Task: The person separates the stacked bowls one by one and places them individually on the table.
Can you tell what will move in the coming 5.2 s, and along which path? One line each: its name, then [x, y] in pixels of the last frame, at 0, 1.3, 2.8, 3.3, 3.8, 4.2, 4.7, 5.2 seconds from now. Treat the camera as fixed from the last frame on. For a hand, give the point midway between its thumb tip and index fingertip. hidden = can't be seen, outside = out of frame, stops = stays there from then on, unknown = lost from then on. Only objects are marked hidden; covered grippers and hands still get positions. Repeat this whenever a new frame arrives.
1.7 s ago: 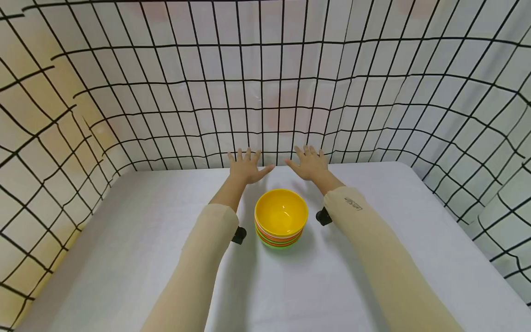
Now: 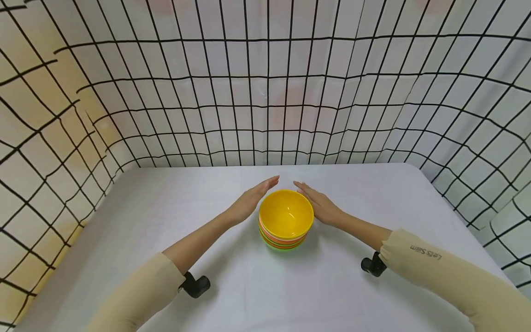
yellow bowl: [286, 215] [286, 215] [286, 213] [286, 214] [288, 210] [295, 191] [303, 180] [311, 170]
left hand: [278, 180] [281, 217] stops
right hand: [299, 187] [296, 216] [293, 214] [294, 213] [296, 211] [304, 193] [311, 182] [318, 172]

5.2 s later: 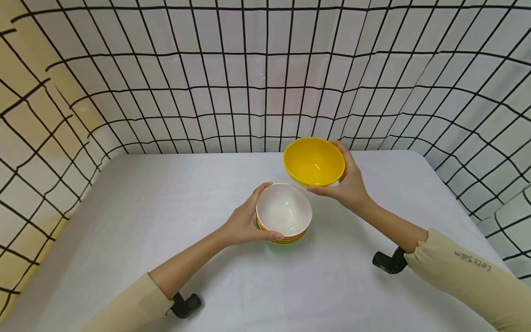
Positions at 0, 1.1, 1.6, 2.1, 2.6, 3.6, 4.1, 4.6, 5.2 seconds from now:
yellow bowl: [314, 162] [310, 162] [310, 167] [308, 171] stops
right hand: [321, 165] [319, 162] [318, 167] [317, 171] [320, 175] [326, 176] [331, 167] [328, 163] [301, 190]

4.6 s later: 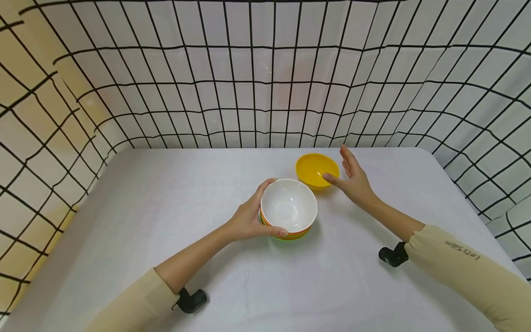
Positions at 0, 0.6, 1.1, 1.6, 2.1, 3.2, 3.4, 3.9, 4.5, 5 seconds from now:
white bowl: [289, 206] [289, 206] [289, 206] [289, 204] [290, 204] [290, 204] [290, 204] [293, 200] [300, 195] [307, 191]
right hand: [335, 160] [307, 186] [297, 198] [296, 204] [296, 204] [297, 202] [297, 201] [300, 199] [307, 193] [314, 190]

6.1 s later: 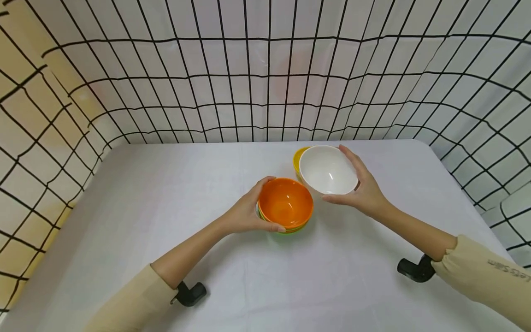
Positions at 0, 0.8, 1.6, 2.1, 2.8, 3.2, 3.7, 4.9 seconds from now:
white bowl: [328, 172] [354, 161] [361, 155] [364, 154] [361, 162] [360, 163] hidden [361, 163]
right hand: [335, 171] [361, 161] [367, 156] [371, 153] [369, 160] [367, 162] unknown

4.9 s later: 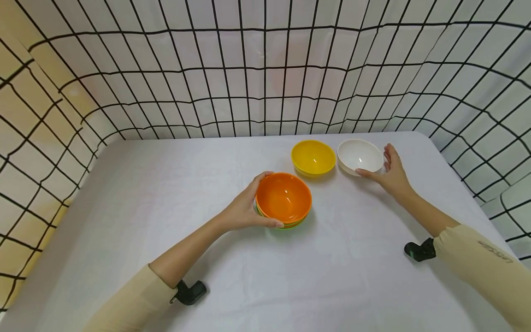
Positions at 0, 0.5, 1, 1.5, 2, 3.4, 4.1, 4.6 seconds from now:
right hand: [376, 156] [389, 147] [382, 148] [362, 152] [325, 168] [292, 194] stops

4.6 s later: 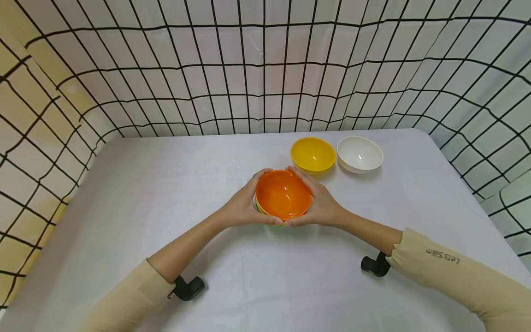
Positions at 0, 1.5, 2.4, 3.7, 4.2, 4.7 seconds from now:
orange bowl: [283, 195] [284, 194] [296, 182] [318, 175] [339, 165] [363, 155]
right hand: [292, 193] [292, 191] [303, 181] [326, 174] [346, 163] [369, 154]

